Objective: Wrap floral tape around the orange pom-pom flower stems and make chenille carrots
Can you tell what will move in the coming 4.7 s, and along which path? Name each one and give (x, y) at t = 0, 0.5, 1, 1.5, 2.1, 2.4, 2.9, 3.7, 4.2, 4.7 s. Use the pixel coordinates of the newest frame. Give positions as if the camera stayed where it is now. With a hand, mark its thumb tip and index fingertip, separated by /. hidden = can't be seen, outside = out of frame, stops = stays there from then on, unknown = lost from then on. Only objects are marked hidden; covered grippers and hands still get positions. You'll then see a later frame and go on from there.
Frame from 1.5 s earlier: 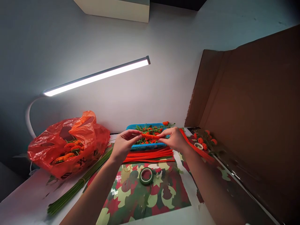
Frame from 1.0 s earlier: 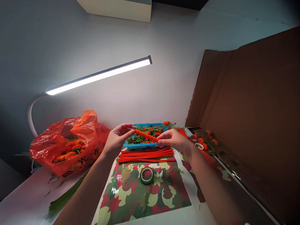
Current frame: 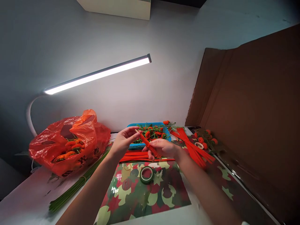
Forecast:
orange coiled chenille carrot: (148, 144) (147, 140) (145, 138) (144, 136) (143, 136) (142, 136) (141, 136) (143, 141) stops
thin wooden stick: (147, 143) (147, 140) (145, 138) (144, 136) (143, 136) (142, 136) (141, 136) (143, 141) stops
left hand: (141, 134)/(139, 129) (148, 140)/(151, 139) (149, 139)/(151, 140) (150, 139)/(146, 144) (146, 139)/(149, 138) (146, 139)/(147, 141) (148, 138)/(144, 142) (144, 140)/(146, 143) (146, 140)/(139, 145) (146, 140)/(143, 144)
right hand: (148, 144)/(145, 153) (149, 141)/(146, 149) (147, 141)/(146, 148) (144, 141)/(147, 150) (145, 140)/(146, 146) (146, 141)/(144, 148) (143, 140)/(145, 148) (151, 153)/(143, 155) (142, 156)/(144, 156) (140, 156)/(145, 157)

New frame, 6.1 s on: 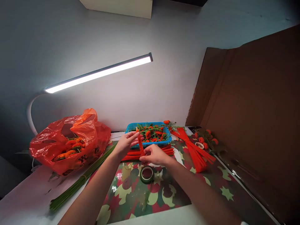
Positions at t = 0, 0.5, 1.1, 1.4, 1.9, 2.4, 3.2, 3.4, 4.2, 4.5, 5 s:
orange coiled chenille carrot: (141, 145) (140, 148) (136, 144) (135, 140) (136, 140) (135, 139) (134, 140) (135, 141) (141, 144) stops
thin wooden stick: (141, 145) (140, 148) (136, 144) (135, 140) (135, 139) (134, 139) (133, 139) (133, 139) (136, 137) (136, 137) (135, 140)
left hand: (140, 132)/(140, 134) (135, 130)/(137, 131) (131, 129)/(130, 130) (125, 126)/(126, 126) (125, 124)/(126, 127) (126, 128)/(127, 128) (123, 130)/(123, 131) (124, 132)/(126, 131) (139, 139)/(137, 141) (139, 140)/(138, 141) (140, 143)/(138, 144)
right hand: (136, 160)/(142, 162) (147, 167)/(142, 169) (143, 156)/(140, 157) (143, 146)/(142, 154) (143, 148)/(144, 156) (144, 146)/(144, 153) (143, 149)/(145, 155) (143, 149)/(144, 154) (143, 148)/(143, 151) (143, 146)/(145, 149) (143, 149)/(148, 149)

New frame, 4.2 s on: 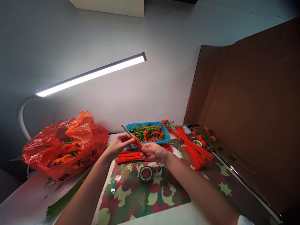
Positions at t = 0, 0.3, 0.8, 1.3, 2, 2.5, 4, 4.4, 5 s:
orange coiled chenille carrot: (139, 144) (139, 144) (141, 144) (142, 142) (143, 139) (140, 138) (139, 135) (137, 136) (136, 137)
thin wooden stick: (134, 138) (133, 138) (133, 141) (134, 140) (139, 135) (138, 136) (138, 134) (136, 136) (136, 137)
left hand: (136, 140)/(134, 142) (136, 141)/(136, 142) (137, 144)/(135, 145) (140, 142)/(138, 144) (142, 137)/(141, 139) (135, 133)/(136, 132) (141, 139)/(143, 137) (139, 139)/(140, 140) (140, 140)/(138, 141)
right hand: (141, 148)/(141, 152) (141, 147)/(143, 149) (141, 149)/(146, 150) (142, 144)/(143, 146) (143, 140)/(141, 145) (141, 138)/(139, 146) (144, 137)/(142, 144) (142, 140)/(138, 146) (142, 141)/(139, 147)

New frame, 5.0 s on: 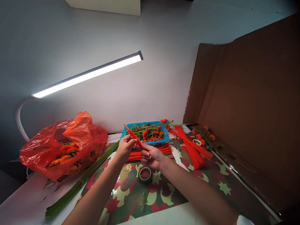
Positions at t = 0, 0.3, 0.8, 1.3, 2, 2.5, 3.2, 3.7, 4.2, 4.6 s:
orange coiled chenille carrot: (135, 137) (137, 134) (136, 136) (137, 137) (137, 134) (137, 134) (139, 140) (138, 137) (132, 133) (123, 130)
thin wooden stick: (135, 137) (136, 134) (135, 136) (137, 136) (137, 134) (137, 135) (138, 139) (137, 136) (130, 133) (137, 137)
left hand: (138, 140)/(137, 142) (140, 138)/(139, 141) (139, 139)/(139, 140) (140, 139)/(138, 143) (142, 136)/(140, 142) (141, 134)/(141, 137) (133, 131)/(133, 132) (134, 131)/(136, 131) (138, 134)/(139, 133) (129, 130)/(129, 130)
right hand: (141, 141)/(137, 147) (143, 139)/(141, 144) (143, 140)/(139, 146) (141, 138)/(141, 146) (142, 137)/(140, 144) (142, 138)/(145, 148) (142, 141)/(143, 149) (144, 139)/(144, 143) (143, 137)/(144, 145) (143, 139)/(144, 147)

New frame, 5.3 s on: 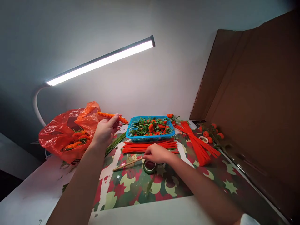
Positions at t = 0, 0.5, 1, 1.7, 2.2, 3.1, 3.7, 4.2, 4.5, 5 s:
orange coiled chenille carrot: (113, 117) (117, 117) (113, 117) (118, 118) (123, 120) (138, 125) (122, 126) (120, 125) (119, 125) (122, 127)
long green floral stem: hidden hidden hidden (153, 131) (154, 151) (169, 139) (158, 145) (158, 149) (158, 150) (158, 166)
left hand: (119, 114)/(120, 116) (127, 118)/(124, 117) (124, 117)/(123, 117) (124, 115)/(123, 116) (130, 115)/(129, 119) (148, 125)/(146, 126) (122, 114)/(126, 127) (117, 117)/(120, 128) (117, 117)/(119, 128) (121, 117)/(122, 130)
right hand: (143, 156)/(146, 161) (146, 156)/(146, 153) (150, 154)/(149, 154) (155, 132)/(156, 138) (143, 148)/(146, 147) (150, 131)/(150, 136) (147, 138)/(148, 143) (144, 140)/(144, 145) (143, 142)/(143, 146) (140, 145)/(141, 150)

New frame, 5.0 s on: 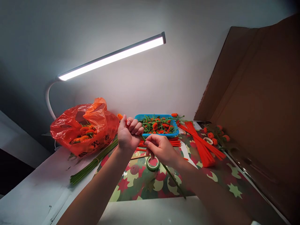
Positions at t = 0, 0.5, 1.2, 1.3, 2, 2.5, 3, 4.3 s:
orange coiled chenille carrot: (128, 124) (132, 124) (131, 124) (129, 124) (138, 126) (140, 120) (137, 119) (136, 119)
long green floral stem: (163, 164) (162, 157) (166, 159) (166, 161) (164, 170) (169, 151) (168, 151) (169, 154)
left hand: (127, 114)/(128, 126) (132, 114)/(131, 126) (129, 115)/(129, 127) (127, 115)/(127, 126) (137, 118)/(142, 122) (151, 121)/(151, 124) (145, 115)/(146, 121) (138, 114)/(142, 122)
right hand: (145, 142)/(146, 147) (146, 143)/(148, 149) (146, 141)/(147, 147) (146, 142)/(147, 147) (145, 140)/(147, 144) (152, 134)/(152, 138) (152, 133)/(153, 139) (151, 135)/(152, 142)

